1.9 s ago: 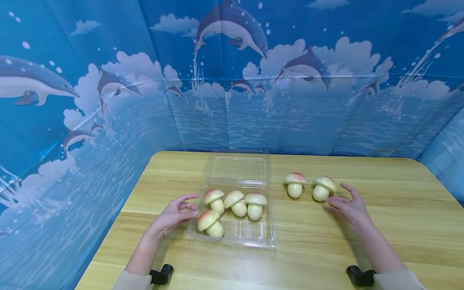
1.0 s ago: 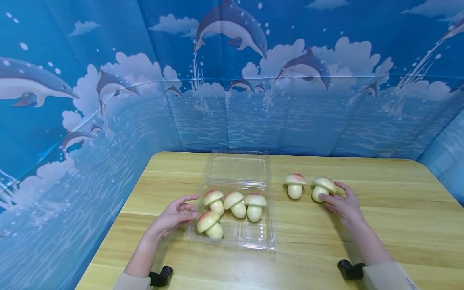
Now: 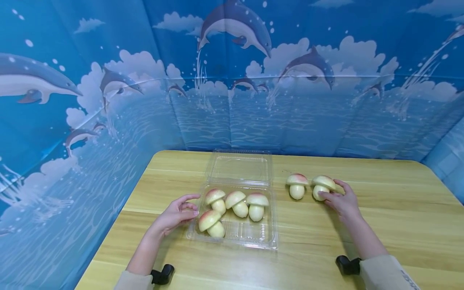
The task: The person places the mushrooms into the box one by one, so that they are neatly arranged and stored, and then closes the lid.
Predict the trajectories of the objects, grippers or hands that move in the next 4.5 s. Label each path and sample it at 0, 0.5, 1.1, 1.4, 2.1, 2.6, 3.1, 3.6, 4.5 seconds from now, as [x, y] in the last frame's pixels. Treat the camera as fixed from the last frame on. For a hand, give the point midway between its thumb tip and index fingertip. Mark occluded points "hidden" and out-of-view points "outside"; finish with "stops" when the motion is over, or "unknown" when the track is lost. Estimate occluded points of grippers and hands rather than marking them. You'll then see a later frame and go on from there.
cream mushroom with pink-tinged cap: [323, 188] [323, 189] [328, 194] [331, 196] [335, 200] [333, 201] [327, 203] [322, 205] [298, 212]
right hand: [333, 186] [334, 187] [336, 192] [340, 195] [349, 198] [347, 199] [341, 200] [336, 201] [310, 209]

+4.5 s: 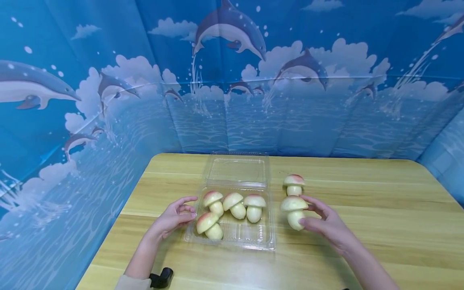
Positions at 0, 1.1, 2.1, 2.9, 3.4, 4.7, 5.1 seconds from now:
cream mushroom with pink-tinged cap: [294, 212] [270, 211] [251, 213] [238, 219] [236, 220] stops
right hand: [307, 209] [283, 208] [261, 210] [248, 215] [244, 216] [244, 222] [243, 223]

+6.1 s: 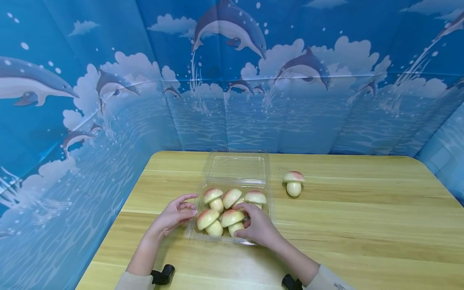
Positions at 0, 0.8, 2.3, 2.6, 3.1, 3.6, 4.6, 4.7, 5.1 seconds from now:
right hand: [241, 222] [258, 209] [312, 189] [314, 188] [313, 186] [311, 184] [305, 181] stops

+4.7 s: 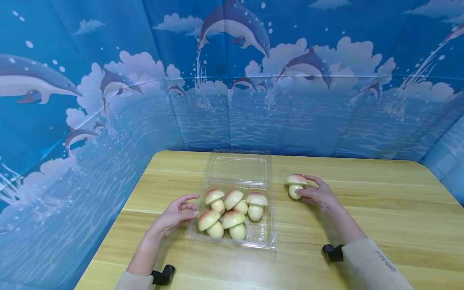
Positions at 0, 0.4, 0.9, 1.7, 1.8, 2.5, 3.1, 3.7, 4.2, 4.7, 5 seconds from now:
cream mushroom with pink-tinged cap: [296, 185] [295, 186] [294, 186] [293, 187] [293, 188] [290, 192] [287, 193] [282, 193] [274, 197] [267, 201] [263, 203]
right hand: [307, 183] [305, 183] [305, 183] [303, 184] [303, 185] [300, 189] [298, 190] [293, 191] [285, 194] [278, 198] [274, 200]

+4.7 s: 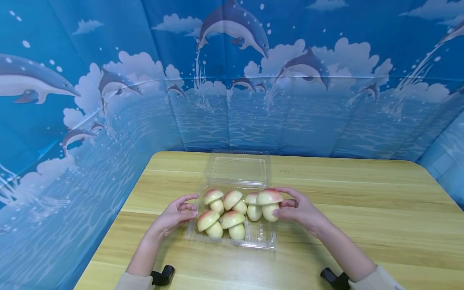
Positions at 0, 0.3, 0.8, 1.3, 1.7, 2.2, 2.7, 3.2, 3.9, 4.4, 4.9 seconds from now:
cream mushroom with pink-tinged cap: [270, 204] [266, 206] [263, 208] [260, 211] [257, 217] [256, 221] stops
right hand: [281, 201] [276, 203] [274, 205] [270, 206] [266, 213] [264, 218] stops

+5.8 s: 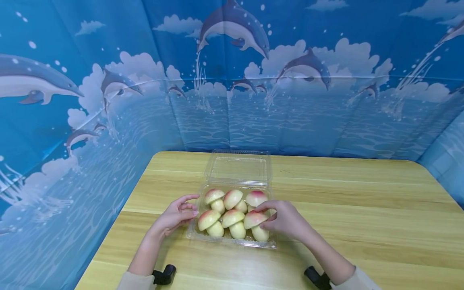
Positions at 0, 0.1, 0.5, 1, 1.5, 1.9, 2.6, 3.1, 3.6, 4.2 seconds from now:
clear plastic hinged box lid: [239, 168] [239, 168] [239, 168] [239, 168] [239, 168] [239, 168] [239, 168] [239, 168] [239, 164] [238, 154]
right hand: [265, 220] [266, 220] [267, 218] [274, 210] [280, 202] [283, 195] [283, 184] [280, 182] stops

